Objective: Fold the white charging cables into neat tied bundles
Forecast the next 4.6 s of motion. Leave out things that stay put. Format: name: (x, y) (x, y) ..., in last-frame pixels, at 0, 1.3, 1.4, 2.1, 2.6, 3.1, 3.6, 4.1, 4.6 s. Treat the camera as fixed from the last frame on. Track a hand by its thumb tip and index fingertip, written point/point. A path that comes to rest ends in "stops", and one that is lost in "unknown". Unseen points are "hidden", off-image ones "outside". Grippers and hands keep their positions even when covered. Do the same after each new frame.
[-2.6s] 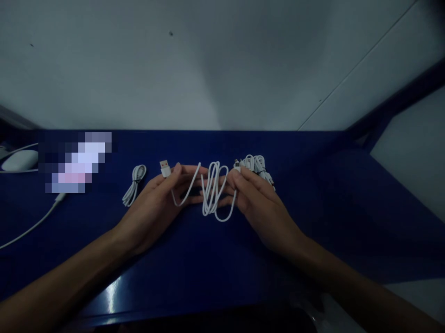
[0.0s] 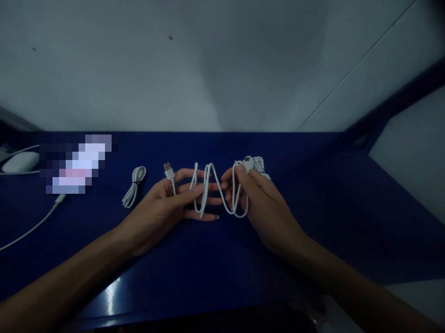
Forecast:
white charging cable: (208, 189) (208, 187) (209, 186) (209, 185) (208, 185) (210, 183) (215, 179) stops
left hand: (204, 185)/(213, 177) (195, 177)/(202, 171) (195, 176)/(201, 171) (194, 177)/(201, 171) (193, 176)/(200, 164) (192, 175)/(201, 161) (180, 160)/(196, 156) (181, 167)/(197, 167) (180, 167)/(194, 174)
right hand: (234, 164)/(222, 181) (242, 159)/(226, 173) (243, 160)/(229, 171) (232, 170)/(230, 172) (234, 170)/(227, 171) (245, 160)/(229, 166) (245, 160)/(228, 163) (246, 159)/(228, 161) (255, 158)/(236, 158)

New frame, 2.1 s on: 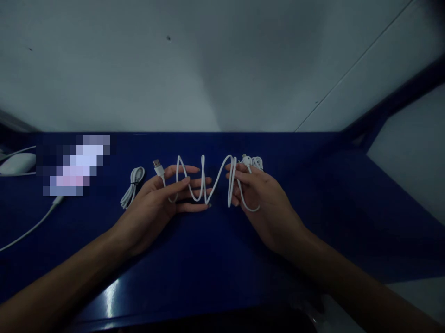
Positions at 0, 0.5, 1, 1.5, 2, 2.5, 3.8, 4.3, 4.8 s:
white charging cable: (207, 185) (207, 184) (209, 183) (214, 179) (214, 179) (216, 179) (218, 180) (216, 181) (221, 183)
left hand: (192, 177)/(200, 171) (191, 176)/(199, 164) (191, 175)/(200, 161) (178, 160)/(195, 156) (180, 167)/(195, 167) (178, 167)/(193, 174) (189, 172)/(203, 169) (188, 170)/(200, 162) (190, 172)/(204, 162)
right hand: (231, 169)/(228, 172) (233, 169)/(226, 171) (244, 159)/(228, 165) (244, 160)/(227, 163) (245, 159)/(226, 161) (253, 157)/(234, 158) (247, 156)/(230, 160) (246, 159)/(226, 160) (243, 160)/(225, 161)

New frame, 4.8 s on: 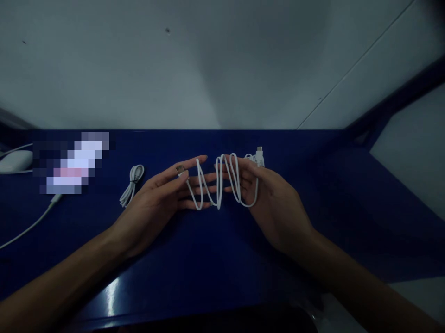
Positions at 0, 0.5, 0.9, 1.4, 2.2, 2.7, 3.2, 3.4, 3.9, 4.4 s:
white charging cable: (221, 181) (219, 184) (206, 193) (204, 198) (198, 204) (195, 211) (201, 226) (208, 214) (204, 199) (205, 192)
left hand: (190, 170)/(204, 160) (190, 170)/(204, 155) (194, 171)/(213, 160) (195, 173)/(215, 160) (211, 194)/(224, 205) (200, 181)/(214, 206) (205, 190)/(206, 235) (214, 195)/(203, 236) (220, 180)/(208, 211) (204, 185)/(198, 209)
right hand: (245, 157)/(226, 158) (239, 162)/(214, 166) (226, 172)/(202, 179) (206, 193)/(197, 183) (211, 187)/(197, 182) (198, 210)/(203, 177) (193, 218)/(196, 217) (213, 196)/(216, 214) (205, 174)/(220, 188) (205, 175)/(213, 200)

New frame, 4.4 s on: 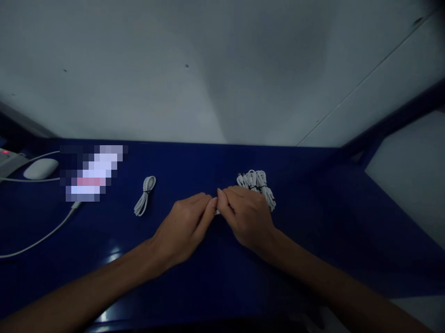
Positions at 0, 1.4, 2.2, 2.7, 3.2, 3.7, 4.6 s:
white charging cable: (217, 208) (223, 216) (224, 206) (226, 206) (228, 210) (222, 215) (224, 217)
left hand: (217, 202)/(211, 223) (228, 204)/(216, 231) (225, 202)/(224, 224) (224, 206)/(218, 225) (227, 206)/(222, 229) (226, 201)/(221, 229) (227, 206)/(224, 232)
right hand: (218, 193)/(223, 215) (226, 190)/(231, 209) (227, 186)/(230, 204) (230, 185)/(238, 212) (225, 188)/(236, 213) (226, 192)/(234, 211) (223, 192)/(231, 211)

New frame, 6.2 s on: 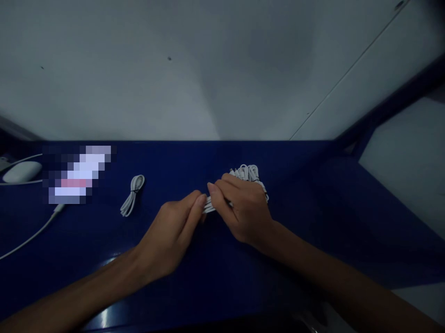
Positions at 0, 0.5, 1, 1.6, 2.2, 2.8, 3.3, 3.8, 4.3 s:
white charging cable: (209, 204) (210, 203) (211, 206) (186, 179) (182, 176) (171, 171) (171, 171) (174, 170) (177, 172)
black twist tie: hidden hidden hidden hidden hidden hidden (194, 196) (194, 212) (191, 203)
left hand: (205, 200)/(199, 223) (213, 204)/(207, 224) (215, 211)/(204, 225) (192, 179)/(187, 199) (191, 176)/(184, 197) (176, 166)/(181, 185) (179, 165)/(179, 182) (180, 167)/(180, 186) (183, 170)/(182, 187)
right hand: (209, 186)/(218, 208) (212, 183)/(222, 211) (210, 184)/(223, 207) (225, 171)/(221, 176) (211, 196)/(213, 199) (204, 199)/(205, 201) (200, 197)/(204, 202) (190, 205)/(189, 221) (187, 210)/(204, 228)

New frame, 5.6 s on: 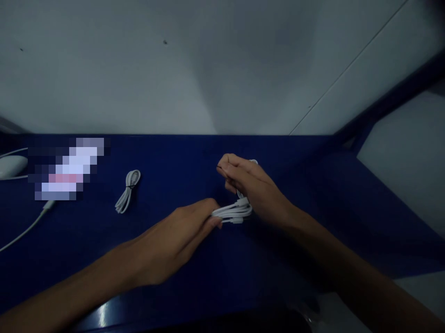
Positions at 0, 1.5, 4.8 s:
white charging cable: (220, 214) (222, 225) (254, 222)
black twist tie: (220, 180) (219, 190) hidden
left hand: (219, 220)/(214, 235) (228, 222)/(214, 252) (116, 146)/(84, 141)
right hand: (218, 163)/(228, 183) (229, 187)/(222, 203) (262, 172)/(258, 196)

